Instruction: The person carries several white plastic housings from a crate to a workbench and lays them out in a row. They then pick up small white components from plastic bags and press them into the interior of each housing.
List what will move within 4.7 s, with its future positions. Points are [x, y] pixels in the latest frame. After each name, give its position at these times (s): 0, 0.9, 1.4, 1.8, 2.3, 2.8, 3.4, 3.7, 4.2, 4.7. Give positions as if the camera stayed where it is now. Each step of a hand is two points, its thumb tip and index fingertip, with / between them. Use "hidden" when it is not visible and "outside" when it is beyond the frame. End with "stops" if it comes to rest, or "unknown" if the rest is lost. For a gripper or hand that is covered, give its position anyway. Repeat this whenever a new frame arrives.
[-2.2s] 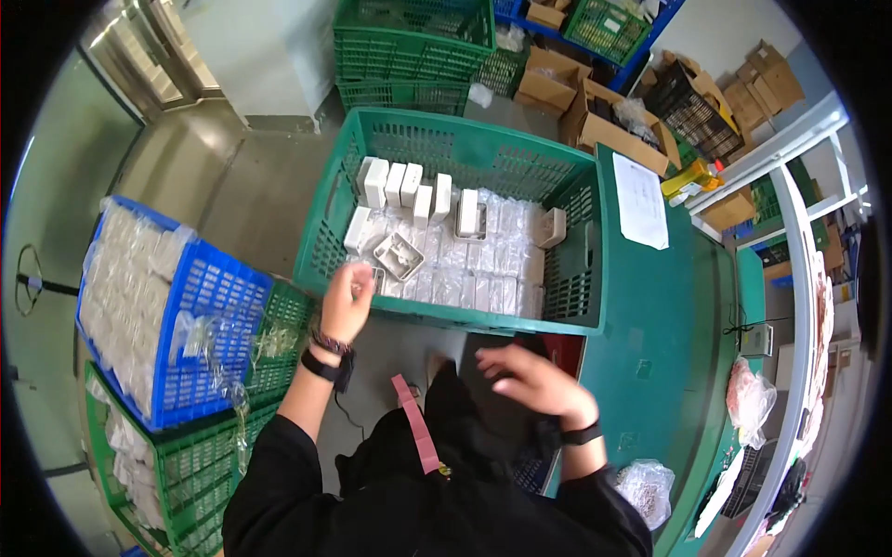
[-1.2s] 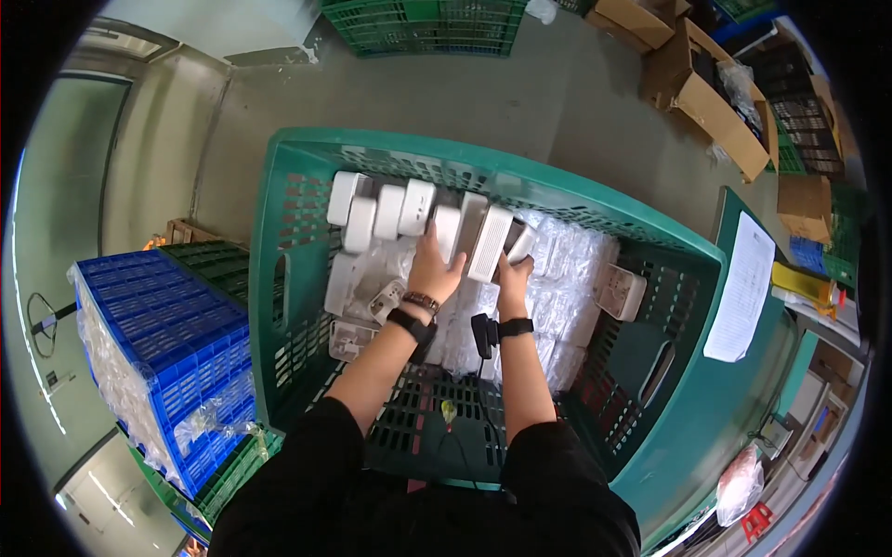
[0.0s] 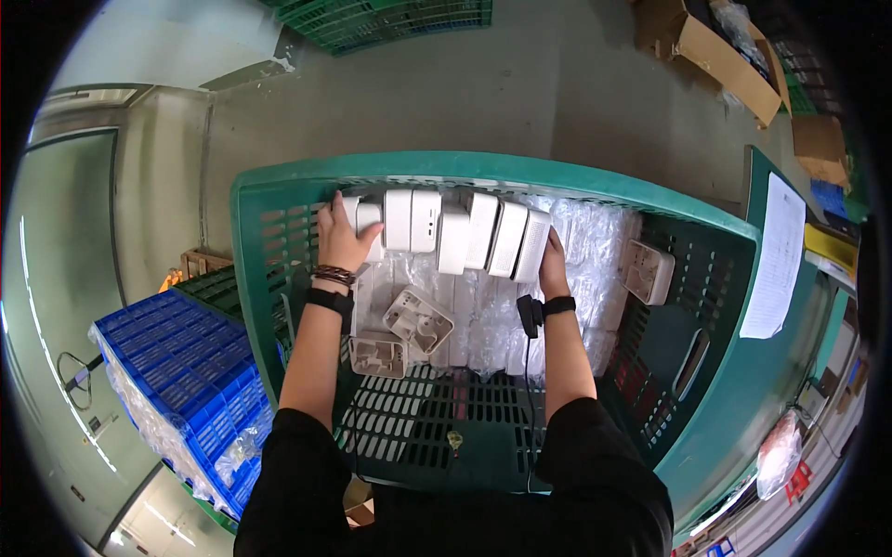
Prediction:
white plastic housing: [347, 213] [360, 236] [349, 247] [214, 446] hidden outside [700, 514] [713, 471] [702, 550] [702, 550]
white plastic housing: [369, 230] [381, 243] [376, 260] [293, 352] outside [658, 516] [643, 523] [643, 523] [643, 523] [696, 508]
white plastic housing: [397, 220] [411, 234] [412, 250] [331, 368] outside [659, 530] [645, 536] stops
white plastic housing: [425, 221] [438, 236] [449, 256] [393, 380] outside [649, 534] [635, 542] stops
white plastic housing: [453, 241] [465, 258] [485, 282] [459, 395] outside [631, 545] [616, 548] stops
white plastic housing: [481, 230] [492, 249] [527, 272] [526, 412] outside [631, 551] [613, 545] stops
white plastic housing: [507, 240] [520, 264] [562, 302] [566, 495] outside outside [600, 552] stops
white plastic housing: [532, 246] [547, 271] [597, 316] [614, 472] outside outside [571, 542] stops
left hand: [370, 220]/[338, 195] [344, 214]/[366, 218] [333, 247]/[353, 238] [252, 317]/[275, 248] unknown
right hand: [543, 230]/[534, 220] [558, 236]/[538, 226] [611, 263]/[582, 244] [665, 351]/[630, 300] [720, 532]/[735, 501] [624, 544]/[632, 533] [570, 529]/[571, 519] [563, 536]/[561, 525] [562, 540]/[559, 531] [559, 540]/[558, 532]

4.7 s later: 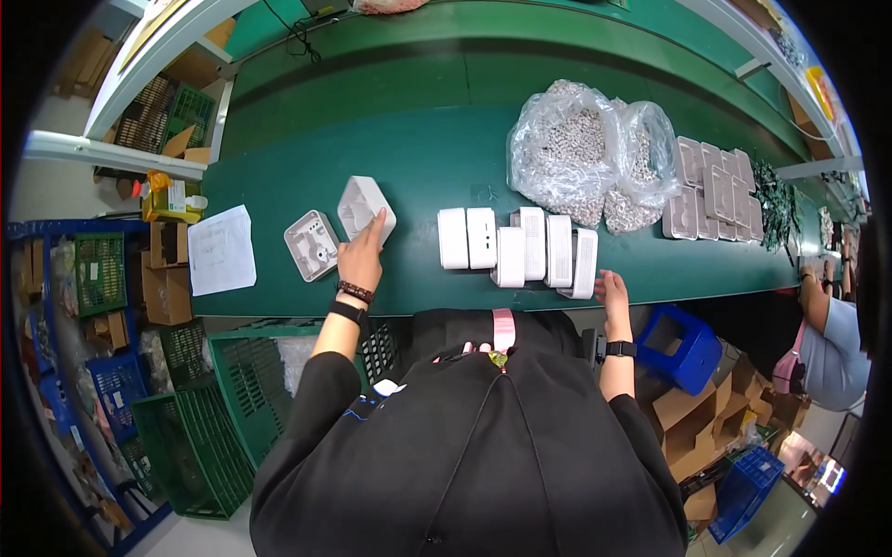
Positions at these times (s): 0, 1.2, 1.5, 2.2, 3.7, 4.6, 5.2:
white plastic housing: [365, 209] [337, 238] stops
white plastic housing: [453, 238] [394, 231] [362, 246] stops
white plastic housing: [481, 238] [481, 238] [481, 238] [449, 200] [416, 221] stops
white plastic housing: [510, 256] [510, 256] [510, 256] [510, 256] [510, 256] [482, 231] [460, 193]
left hand: [382, 252]/[372, 212] [386, 249]/[372, 256] [436, 236]/[408, 226] [434, 161]/[431, 171] [438, 206]/[411, 183] [462, 212]/[479, 190] [448, 215]/[432, 193]
right hand: [608, 272]/[600, 271] [597, 265]/[594, 263] [589, 261]/[600, 248] [566, 261]/[585, 243] [568, 261]/[584, 244] unknown

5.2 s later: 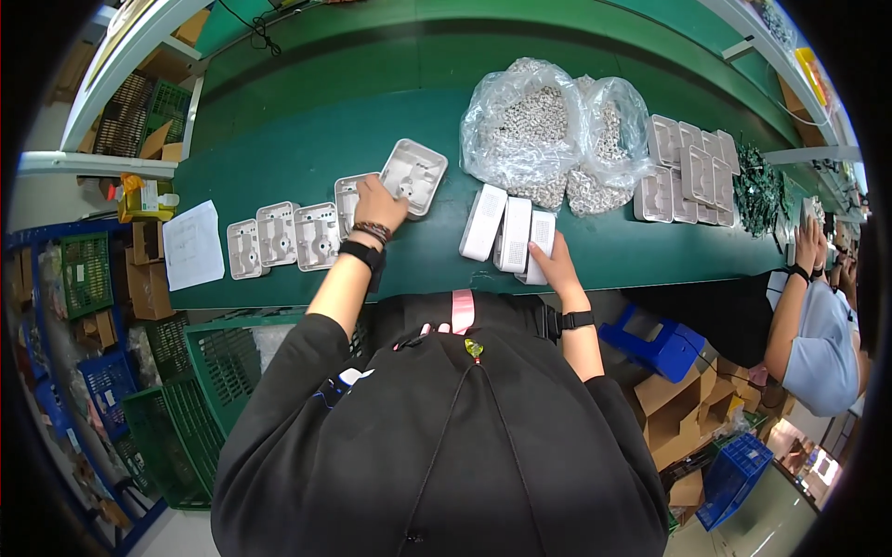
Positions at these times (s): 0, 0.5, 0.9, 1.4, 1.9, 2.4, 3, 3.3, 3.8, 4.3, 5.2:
white plastic housing: [353, 199] [353, 199] [353, 199] [353, 199] [353, 199] [353, 199] [353, 199] [353, 199] [353, 199] [365, 214] [386, 221]
white plastic housing: [413, 177] [414, 203] stops
white plastic housing: [484, 221] [484, 221] [465, 219] [512, 236] [475, 212] [475, 212] [475, 212] [463, 221] [545, 261] stops
white plastic housing: [514, 234] [514, 234] [532, 244] [594, 262] [571, 257] [531, 243] [528, 245] [531, 245] [520, 246] [533, 227] [531, 238]
white plastic housing: [539, 244] [536, 245] [545, 284] [578, 300] [578, 299] [584, 268] [578, 251] [587, 249] [573, 249] [581, 243] [576, 241]
left hand: [402, 200]/[386, 177] [447, 231]/[421, 203] [471, 237]/[449, 187] [505, 262]/[511, 247] [526, 255]/[526, 221] [530, 228]/[521, 223] [509, 244]/[490, 236] [470, 216]/[458, 209] [376, 231]/[350, 209] [361, 223]/[344, 197] [365, 232]/[359, 201]
right hand: [529, 244]/[545, 226] [514, 239]/[554, 203] [535, 246]/[561, 224] [612, 276]/[623, 262] [578, 265]/[605, 238] [606, 265]/[618, 248] [571, 283]/[575, 292] [583, 253]/[606, 234] [517, 255]/[549, 222] [530, 224]/[557, 207] [510, 243]/[533, 213]

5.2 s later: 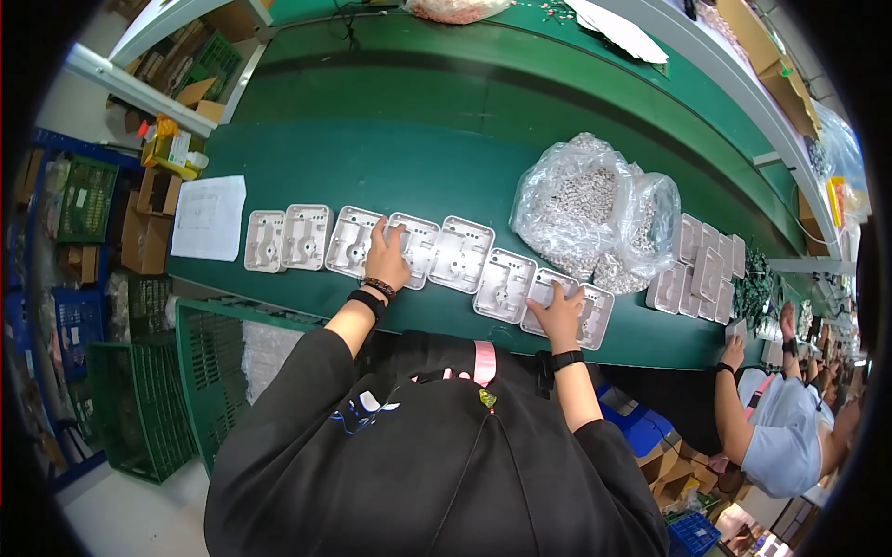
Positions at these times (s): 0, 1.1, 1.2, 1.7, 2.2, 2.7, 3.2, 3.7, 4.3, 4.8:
white plastic housing: [266, 240] [280, 238] [288, 246] [318, 268] [386, 284] stops
white plastic housing: [305, 237] [326, 249] [335, 259] [366, 279] [424, 293] [440, 294] stops
white plastic housing: [355, 242] [398, 298] stops
white plastic housing: [413, 251] [452, 299] stops
white plastic housing: [551, 304] [583, 325] [580, 324] [606, 328] [645, 329] [653, 329] stops
white plastic housing: [591, 316] [620, 334] [617, 331] [636, 336] [667, 335] stops
handful of small white components: hidden hidden hidden hidden hidden [569, 174] [570, 177] [587, 201] [637, 313] [638, 343]
left hand: [397, 258]/[400, 226] [306, 240]/[301, 224] [316, 248]/[311, 231] [347, 268]/[338, 253] [408, 266]/[393, 246] [578, 192]/[575, 172] [579, 174]/[564, 168] [598, 186]/[588, 197] [641, 290]/[644, 300] [647, 340]/[638, 353]
right hand: [531, 304]/[558, 281] [562, 326]/[586, 304] [562, 325]/[585, 304] [581, 332]/[604, 312] [613, 330]/[633, 314] [611, 332]/[630, 319] [610, 331]/[629, 317] [639, 329]/[655, 313] [652, 322]/[660, 312] [642, 349]/[648, 341]

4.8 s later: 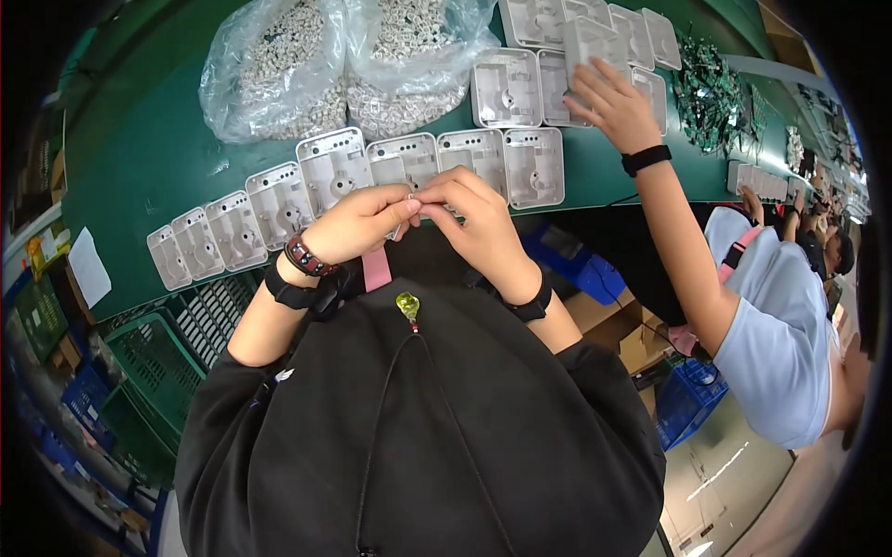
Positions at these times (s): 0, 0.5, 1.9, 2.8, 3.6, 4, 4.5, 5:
handful of small white components: [407, 209] [331, 197] [382, 188] [390, 196] [318, 197] [307, 194] [335, 221] [345, 225]
left hand: [417, 199]/[419, 222] [344, 158]/[358, 172] [385, 155]/[399, 163] [406, 199]/[406, 211] [326, 186]/[338, 179] [318, 193]/[328, 178] [335, 192]/[353, 199] [365, 218]/[372, 225]
right hand: [426, 213]/[428, 199] [546, 151]/[548, 148] [393, 191]/[389, 180] [418, 198]/[421, 188] [489, 146]/[490, 142] [483, 145]/[482, 142] [361, 208]/[353, 188] [381, 223]/[383, 210]

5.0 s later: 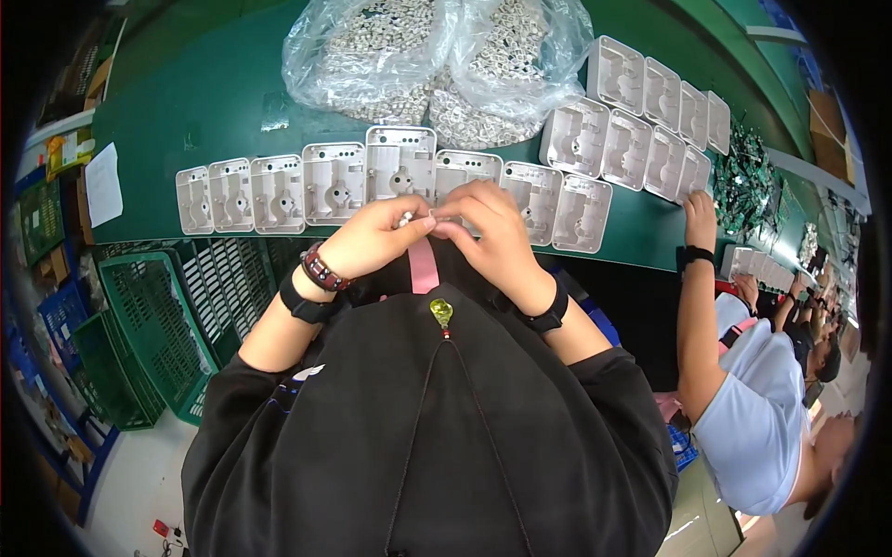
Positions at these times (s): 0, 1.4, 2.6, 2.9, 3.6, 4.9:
handful of small white components: [407, 219] [357, 234] [317, 203] [284, 215] [271, 207] [264, 220]
left hand: [430, 218]/[432, 226] [366, 203]/[393, 202] [327, 198]/[333, 200] [284, 184]/[301, 185] [275, 205]/[295, 195] [279, 219]/[283, 213]
right hand: [442, 226]/[449, 215] [407, 209]/[393, 191] [393, 166]/[395, 157] [421, 140]/[419, 137] [428, 141]/[427, 136] [301, 213]/[296, 204]

